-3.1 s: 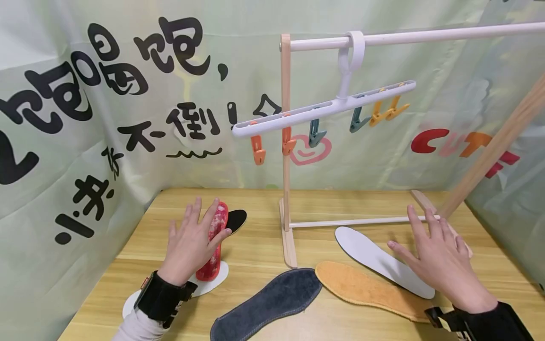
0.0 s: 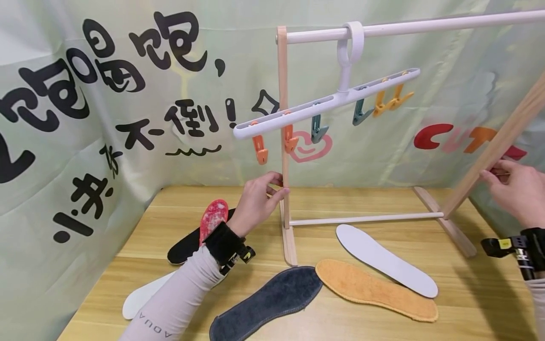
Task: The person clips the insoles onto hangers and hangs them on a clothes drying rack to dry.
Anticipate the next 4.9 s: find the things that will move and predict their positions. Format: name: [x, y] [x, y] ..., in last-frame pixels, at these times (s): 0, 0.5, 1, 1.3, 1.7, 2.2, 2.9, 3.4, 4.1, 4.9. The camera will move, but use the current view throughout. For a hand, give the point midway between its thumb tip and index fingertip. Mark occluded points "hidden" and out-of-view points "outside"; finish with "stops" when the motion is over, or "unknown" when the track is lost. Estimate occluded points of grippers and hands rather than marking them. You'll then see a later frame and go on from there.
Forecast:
wooden drying rack: [399, 133] [394, 132] [385, 133] [378, 133] [367, 133] [354, 134] [343, 134] [333, 134] stops
white hanger with colored clips: [341, 98] [330, 98] [319, 97] [309, 97] [298, 97] [277, 99] [262, 101] [255, 100] stops
left hand: [293, 187] [288, 186] [279, 184] [273, 183] [262, 182] [249, 181] [238, 181] [231, 181] stops
right hand: [495, 166] [493, 173] [479, 174] [471, 175] [459, 178] [445, 182] [434, 186] [424, 186] stops

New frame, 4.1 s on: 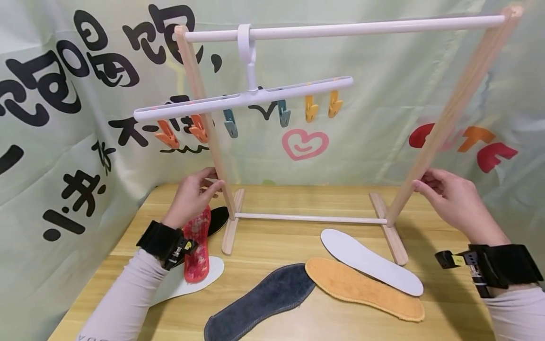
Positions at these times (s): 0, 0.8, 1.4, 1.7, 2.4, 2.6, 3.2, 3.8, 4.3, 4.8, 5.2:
left hand: [228, 178] [227, 180] [233, 197] [252, 214] [275, 244] [278, 250] [283, 261] [281, 269] [281, 274] stops
right hand: [419, 184] [422, 185] [421, 195] [402, 211] [346, 274] [334, 294] [317, 312] [308, 313] [302, 309] stops

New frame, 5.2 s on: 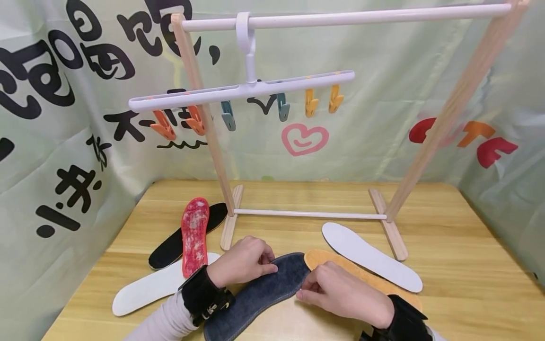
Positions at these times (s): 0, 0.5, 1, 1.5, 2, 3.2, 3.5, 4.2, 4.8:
dark gray fleece insole: [258, 294] [258, 293] [258, 293] [259, 293] [262, 291] [269, 283] [269, 279] [274, 274] [278, 271]
left hand: [280, 270] [280, 267] [278, 268] [276, 267] [276, 264] [275, 256] [273, 250] [273, 246] [272, 245]
right hand: [301, 301] [301, 301] [301, 301] [302, 301] [305, 298] [306, 280] [306, 270] [306, 260] [307, 253]

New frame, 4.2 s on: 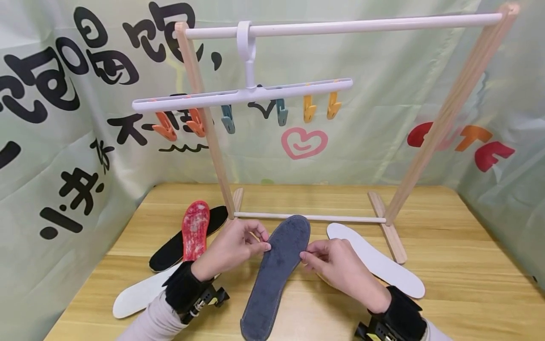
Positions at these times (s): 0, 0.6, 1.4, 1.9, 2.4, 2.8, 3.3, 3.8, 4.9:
dark gray fleece insole: [273, 276] [278, 273] [278, 267] [277, 265] [273, 263] [267, 258] [258, 251] [251, 245] [239, 233]
left hand: [273, 248] [272, 247] [271, 244] [269, 243] [263, 241] [255, 239] [245, 235] [238, 232] [226, 224]
right hand: [306, 262] [307, 255] [304, 250] [302, 246] [295, 242] [289, 239] [279, 235] [273, 230] [260, 221]

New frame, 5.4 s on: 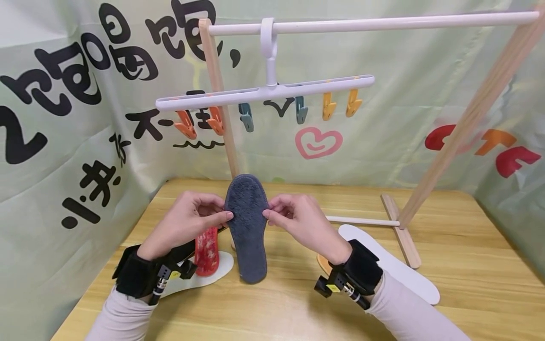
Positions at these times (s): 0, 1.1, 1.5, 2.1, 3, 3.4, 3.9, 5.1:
dark gray fleece insole: [249, 227] [230, 218] [223, 216] [211, 214] [204, 213] [203, 212] [202, 213] [200, 208]
left hand: [235, 218] [214, 207] [207, 204] [196, 202] [187, 200] [186, 200] [186, 199] [184, 196]
right hand: [268, 216] [252, 193] [242, 178] [227, 161] [206, 147] [195, 135] [183, 130] [168, 125]

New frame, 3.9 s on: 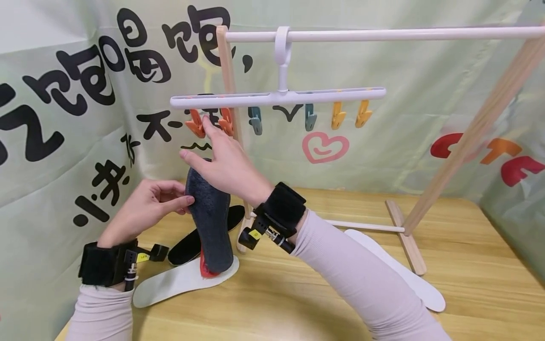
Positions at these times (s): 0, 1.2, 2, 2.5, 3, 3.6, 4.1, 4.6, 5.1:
dark gray fleece insole: [211, 214] [209, 209] [210, 203] [212, 201] [214, 198] [213, 195] [212, 194] [212, 192] [217, 192]
left hand: [196, 200] [193, 196] [194, 193] [197, 190] [197, 187] stops
right hand: [197, 131] [184, 126] [194, 126] [194, 126] [195, 128] [196, 129] [194, 129] [197, 133] [203, 139]

